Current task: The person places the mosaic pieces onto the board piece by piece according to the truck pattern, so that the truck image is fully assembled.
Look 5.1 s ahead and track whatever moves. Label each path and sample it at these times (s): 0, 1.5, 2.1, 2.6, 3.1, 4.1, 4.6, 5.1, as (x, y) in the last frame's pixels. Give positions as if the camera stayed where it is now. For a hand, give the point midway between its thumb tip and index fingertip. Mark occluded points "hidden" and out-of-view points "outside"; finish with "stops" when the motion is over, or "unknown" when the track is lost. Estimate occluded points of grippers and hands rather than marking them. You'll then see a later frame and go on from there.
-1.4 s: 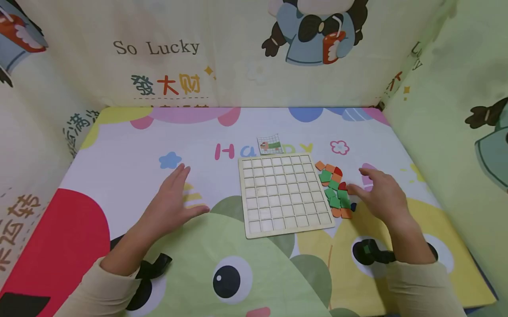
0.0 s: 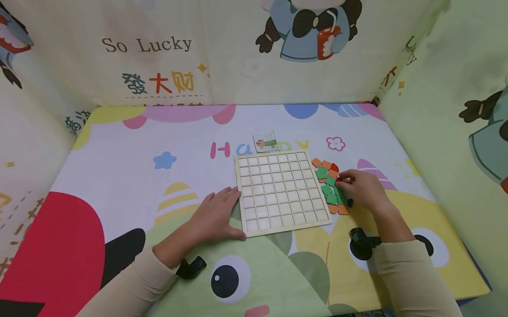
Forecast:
red quarter-circle mosaic piece: (339, 180) (339, 179) (339, 179) (342, 178) (321, 175) (276, 183) (263, 188) (257, 190)
right hand: (339, 181) (339, 181) (340, 181) (341, 179) (322, 176) (274, 185) (261, 190) (254, 192)

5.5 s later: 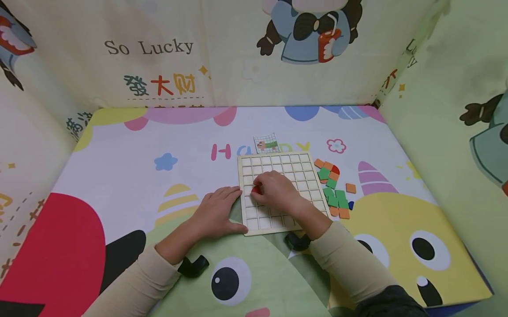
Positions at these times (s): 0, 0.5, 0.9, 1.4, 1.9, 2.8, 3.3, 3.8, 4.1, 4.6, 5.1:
right hand: (253, 191) (253, 191) (251, 190) (249, 190) (248, 190) (248, 190) (248, 190) (248, 190) (248, 190) (254, 185) (285, 178)

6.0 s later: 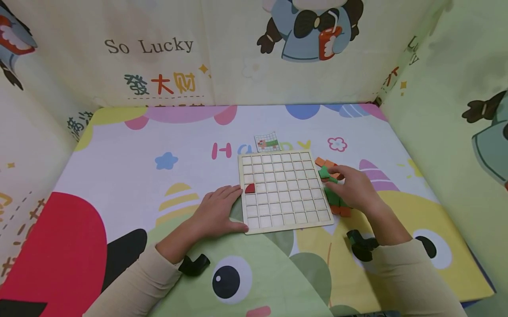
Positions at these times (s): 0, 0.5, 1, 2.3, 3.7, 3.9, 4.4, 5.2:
red quarter-circle mosaic piece: (336, 168) (336, 168) (336, 168) (339, 166) (342, 166) (341, 166) (329, 163) (291, 172)
right hand: (329, 179) (345, 180) (346, 176) (342, 165) (345, 168) (344, 168) (333, 164) (293, 173)

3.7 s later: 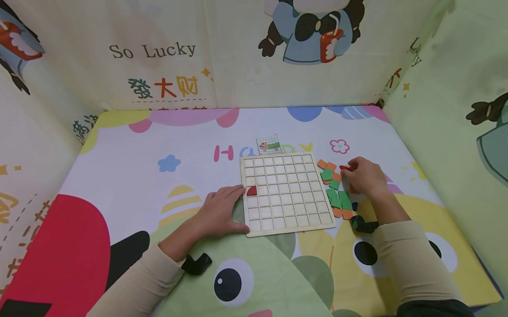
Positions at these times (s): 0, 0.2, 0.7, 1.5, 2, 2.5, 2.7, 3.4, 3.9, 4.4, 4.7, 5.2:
red quarter-circle mosaic piece: (344, 168) (344, 168) (331, 165) (292, 174) (275, 180) (266, 181) (264, 181) stops
right hand: (347, 170) (347, 170) (335, 166) (294, 176) (277, 180) (266, 180) (264, 180) (260, 180) (260, 181) (260, 184) (260, 183) (278, 177)

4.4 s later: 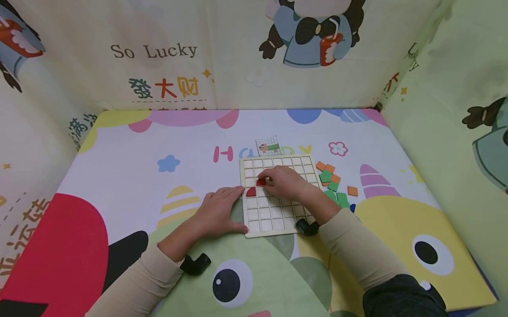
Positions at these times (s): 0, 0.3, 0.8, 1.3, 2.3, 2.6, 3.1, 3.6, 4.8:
orange square mosaic piece: (352, 191) (352, 191) (352, 191) (352, 191) (352, 191) (351, 189) (351, 190) (348, 186) (283, 188)
right hand: (260, 184) (260, 183) (277, 177) (308, 180) (354, 188) (355, 191) (355, 192) (351, 187) (283, 191)

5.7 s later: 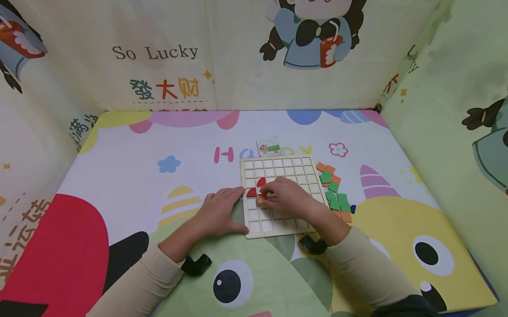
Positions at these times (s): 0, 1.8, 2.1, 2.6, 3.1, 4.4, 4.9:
orange square mosaic piece: (262, 200) (251, 203) stops
orange square mosaic piece: (347, 217) (347, 217) (347, 217) (347, 217) hidden (345, 215) (344, 207)
right hand: (261, 201) (248, 205) (248, 205) (265, 198) (302, 193) (349, 212) (348, 206)

